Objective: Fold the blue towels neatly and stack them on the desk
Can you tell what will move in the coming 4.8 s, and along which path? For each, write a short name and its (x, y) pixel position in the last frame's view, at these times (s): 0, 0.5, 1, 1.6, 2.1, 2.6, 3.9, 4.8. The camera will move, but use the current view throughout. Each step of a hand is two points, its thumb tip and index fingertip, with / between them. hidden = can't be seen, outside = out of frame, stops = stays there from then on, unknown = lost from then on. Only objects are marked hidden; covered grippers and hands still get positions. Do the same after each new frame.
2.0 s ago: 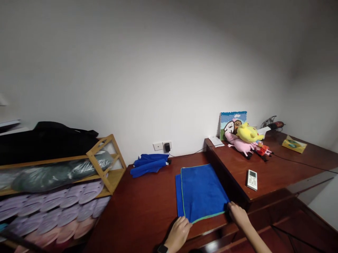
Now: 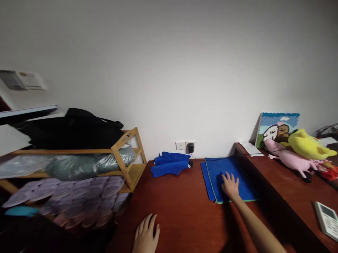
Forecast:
blue towel with white tag: (170, 168) (170, 168) (166, 166) (183, 248) hidden hidden hidden outside
left hand: (156, 225)/(155, 215) (155, 228)/(155, 217) (154, 228)/(155, 217) (186, 241)/(175, 217) unknown
right hand: (221, 183)/(220, 176) (173, 179)/(172, 177) (167, 174)/(164, 165) (205, 211)/(190, 175) unknown

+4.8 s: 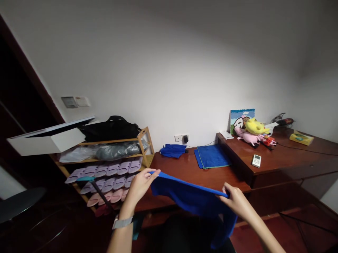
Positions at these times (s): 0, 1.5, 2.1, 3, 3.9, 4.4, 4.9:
blue towel with white tag: (194, 200) (193, 205) (183, 161) (185, 182) (187, 174) (184, 173) (182, 177)
left hand: (159, 172)/(157, 173) (138, 188)/(140, 189) (133, 158)/(135, 156) (142, 210)/(143, 208) (156, 178)/(156, 175) (157, 181)/(155, 176) (157, 182)/(156, 177)
right hand: (219, 194)/(226, 196) (253, 199)/(251, 198) (238, 152)/(235, 149) (233, 194)/(232, 196) (217, 167)/(217, 168) (217, 168)/(216, 167) (211, 171)/(210, 166)

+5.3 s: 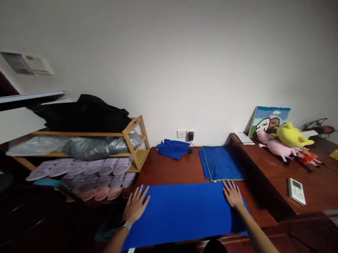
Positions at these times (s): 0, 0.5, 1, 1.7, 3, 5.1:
left hand: (148, 197)/(148, 187) (150, 193)/(149, 184) (148, 194)/(148, 185) (148, 193)/(148, 184) (148, 193)/(148, 184) (146, 182)/(147, 185)
right hand: (224, 190)/(224, 182) (224, 187)/(226, 180) (171, 197)/(171, 187) (228, 191)/(230, 182) (230, 192)/(231, 183) (233, 182)/(233, 183)

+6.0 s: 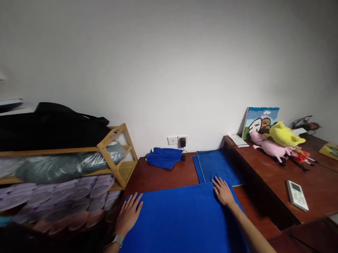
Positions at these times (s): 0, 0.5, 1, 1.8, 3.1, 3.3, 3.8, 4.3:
left hand: (141, 203)/(142, 194) (132, 216)/(130, 203) (131, 215)/(130, 203) (148, 235)/(148, 218) outside/(131, 232) (129, 250)/(130, 231) outside/(120, 239) (132, 240)/(137, 224)
right hand: (215, 188)/(213, 181) (173, 204)/(172, 191) (217, 188)/(217, 179) (171, 227)/(172, 209) (231, 232)/(228, 215) (249, 228)/(244, 213) (201, 231)/(200, 214) outside/(135, 238)

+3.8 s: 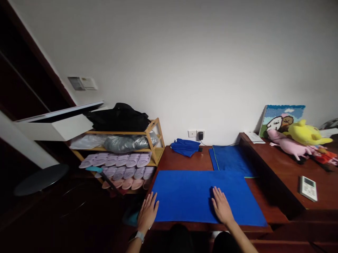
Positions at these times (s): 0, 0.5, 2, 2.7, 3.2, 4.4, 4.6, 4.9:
left hand: (157, 202)/(156, 192) (164, 194)/(166, 185) (174, 175)/(173, 170) (169, 177)/(169, 171) (170, 177)/(169, 170) (195, 183)/(196, 183) (246, 219)/(244, 211) (262, 217)/(264, 218)
right hand: (212, 198)/(212, 189) (165, 204)/(166, 193) (195, 181)/(195, 172) (233, 177)/(235, 170) (197, 182)/(195, 173) (243, 174)/(240, 170) stops

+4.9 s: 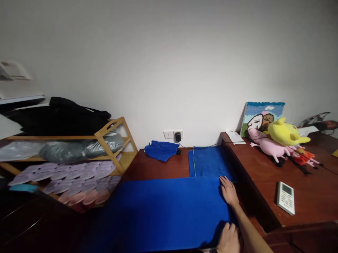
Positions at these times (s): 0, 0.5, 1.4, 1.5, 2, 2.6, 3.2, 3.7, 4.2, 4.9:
blue towel with white tag: (169, 212) (170, 213) (145, 221) (145, 221) (145, 221) (134, 214) (143, 228) (149, 233) (151, 234) (155, 237)
left hand: (240, 236)/(243, 236) (225, 241)/(225, 231) outside outside outside outside/(58, 248) outside/(10, 243) outside/(27, 248) outside/(38, 230) outside
right hand: (223, 186)/(219, 178) (220, 183)/(219, 178) (123, 185)/(118, 187) (121, 186)/(117, 189) (118, 192)/(113, 195) (131, 172)/(129, 174) (170, 199)/(173, 191) (189, 244)/(192, 227) (196, 251)/(194, 229) (215, 248)/(205, 232)

